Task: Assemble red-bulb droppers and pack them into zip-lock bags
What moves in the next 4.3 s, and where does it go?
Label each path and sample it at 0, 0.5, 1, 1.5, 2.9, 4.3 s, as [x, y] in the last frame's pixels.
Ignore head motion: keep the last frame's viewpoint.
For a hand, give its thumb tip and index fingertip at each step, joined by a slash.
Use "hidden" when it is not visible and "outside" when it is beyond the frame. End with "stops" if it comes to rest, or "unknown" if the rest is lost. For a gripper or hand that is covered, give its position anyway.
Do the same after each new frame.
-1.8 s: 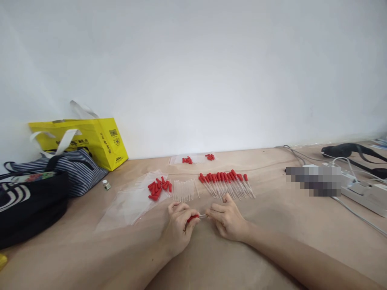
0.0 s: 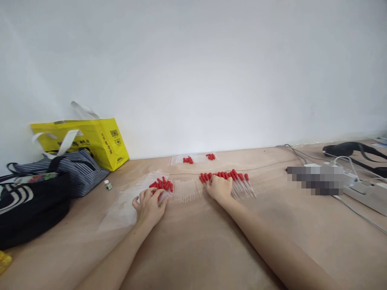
red rubber bulb: hidden hidden [163, 186] [189, 210] [197, 213] [210, 180]
clear glass dropper tube: hidden hidden [198, 190] [209, 202] [206, 212] [217, 185]
left hand: [164, 197]/[164, 192] [167, 186]/[167, 186] [169, 187]/[169, 184] [190, 209]/[192, 212] [198, 213]/[201, 216] [182, 197]/[180, 188]
right hand: [210, 181]/[212, 185] [200, 185]/[203, 187] [203, 186]/[203, 185] [223, 206]/[211, 201] [212, 212]/[213, 217] [219, 186]/[215, 188]

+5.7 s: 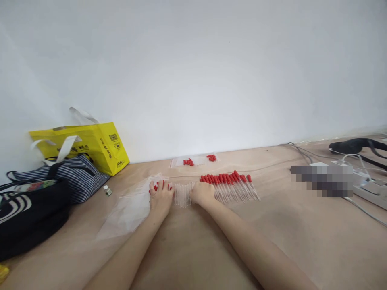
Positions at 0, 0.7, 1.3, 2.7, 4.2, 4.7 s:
red rubber bulb: [164, 188] [178, 191] [197, 213] [198, 223] [197, 181] [196, 181]
clear glass dropper tube: hidden [215, 198] [210, 211] [208, 222] [200, 189] hidden
left hand: [169, 191]/[175, 191] [176, 196]/[179, 194] [197, 215]/[201, 214] [201, 223]/[203, 227] [161, 197]/[158, 190] [160, 198]/[157, 198]

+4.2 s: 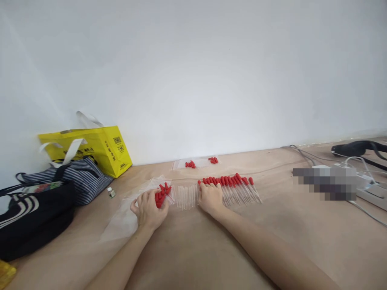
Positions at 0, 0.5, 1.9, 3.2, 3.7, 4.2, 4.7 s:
red rubber bulb: hidden [157, 199] [201, 217] [204, 228] [204, 222] [204, 188] [199, 182]
clear glass dropper tube: hidden [196, 197] [215, 216] [213, 225] [212, 221] [212, 194] hidden
pile of clear zip-lock bags: [125, 215] [125, 215] [125, 215] [125, 215] [125, 215] [125, 215] [131, 203]
left hand: [164, 199]/[161, 193] [162, 200]/[159, 200] [201, 219]/[204, 220] [208, 227]/[209, 231] [204, 223]/[207, 225] [178, 202]/[175, 188] [160, 186]/[163, 183]
right hand: [203, 193]/[201, 190] [197, 190]/[201, 191] [230, 220]/[216, 216] [221, 224]/[215, 229] [218, 222]/[215, 222] [216, 198]/[211, 197] [203, 188]/[203, 189]

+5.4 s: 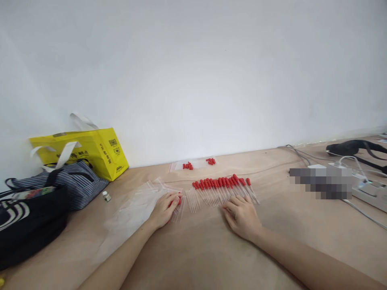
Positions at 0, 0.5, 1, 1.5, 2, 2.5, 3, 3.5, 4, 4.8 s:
red rubber bulb: hidden hidden hidden [171, 201] [176, 198] [197, 229] [198, 221] [198, 224] [198, 231] [199, 233]
clear glass dropper tube: hidden hidden hidden [193, 209] [204, 215] [214, 222] [212, 218] [210, 224] [210, 229] [209, 230]
pile of red rubber bulbs: [177, 201] [174, 210] [168, 204] [162, 207] stops
pile of clear zip-lock bags: [130, 217] [128, 225] [128, 230] stops
left hand: [178, 198]/[183, 198] [168, 201]/[173, 196] [169, 207]/[176, 198] [179, 203]/[175, 201] [181, 199]/[179, 201] [199, 230]/[203, 231] [200, 224]/[203, 223] [201, 226]/[203, 228] [203, 231]/[204, 235] [204, 232]/[206, 237]
right hand: [227, 210]/[223, 211] [200, 216]/[200, 216] [188, 223]/[191, 221] [193, 213]/[196, 213] [215, 215]/[215, 216] [222, 222]/[224, 220] [221, 218]/[220, 223] [218, 224]/[216, 230] [218, 228]/[216, 234] [215, 228]/[214, 236]

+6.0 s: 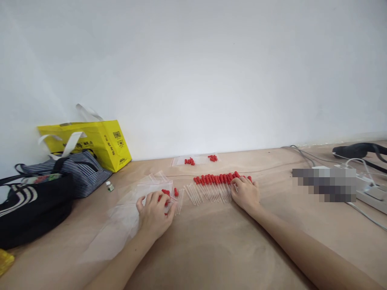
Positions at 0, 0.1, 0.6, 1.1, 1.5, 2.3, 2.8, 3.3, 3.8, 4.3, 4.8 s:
red rubber bulb: hidden hidden [163, 214] [185, 214] [196, 215] [194, 213] [193, 222] [196, 229] [196, 228] [203, 191] [196, 181]
clear glass dropper tube: hidden hidden [197, 196] [205, 195] [213, 212] [206, 214] [208, 219] [209, 224] [208, 224] [211, 199] [200, 190]
left hand: [173, 203]/[170, 205] [167, 203]/[164, 206] [165, 217]/[164, 219] [186, 217]/[189, 211] [197, 219]/[197, 217] [201, 216]/[200, 214] [200, 221]/[202, 226] [202, 228]/[204, 235] [202, 227]/[204, 232] [181, 207]/[180, 197] [167, 208]/[167, 207]
right hand: [234, 184]/[232, 186] [227, 185]/[226, 187] [200, 192]/[201, 193] [216, 201]/[211, 204] [228, 213]/[218, 215] [216, 221]/[214, 227] [225, 222]/[214, 223] [226, 227]/[215, 228] [219, 225]/[212, 228] [216, 203]/[210, 200] [201, 189]/[200, 188]

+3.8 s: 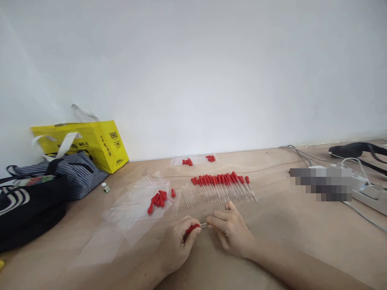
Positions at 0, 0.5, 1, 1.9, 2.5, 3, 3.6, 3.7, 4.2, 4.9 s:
red rubber bulb: [192, 230] [200, 192] [194, 181] hidden hidden hidden hidden hidden hidden hidden
clear glass dropper tube: [205, 226] [209, 200] [197, 190] hidden hidden hidden hidden hidden hidden hidden
red rubber bulb: [173, 193] [173, 193] [173, 193] [173, 188] [191, 220] [190, 220] [193, 229] [193, 230] [195, 232] [193, 210]
clear glass dropper tube: hidden hidden hidden [189, 197] [215, 206] [205, 219] [205, 227] [205, 227] [205, 230] [204, 216]
left hand: [199, 228]/[201, 234] [178, 209]/[177, 199] [164, 209]/[163, 208] [173, 187]/[170, 190] [191, 221]/[196, 221] [193, 221]/[195, 223] [196, 228]/[198, 233] [197, 229]/[198, 235] [198, 231]/[200, 238] [191, 219]/[192, 207]
right hand: [217, 226]/[209, 230] [213, 204]/[207, 200] [198, 190]/[198, 189] [190, 191]/[193, 192] [227, 212]/[216, 209] [214, 222]/[206, 224] [217, 227]/[214, 234] [216, 228]/[213, 235] [212, 230]/[209, 237] [212, 219]/[206, 221]

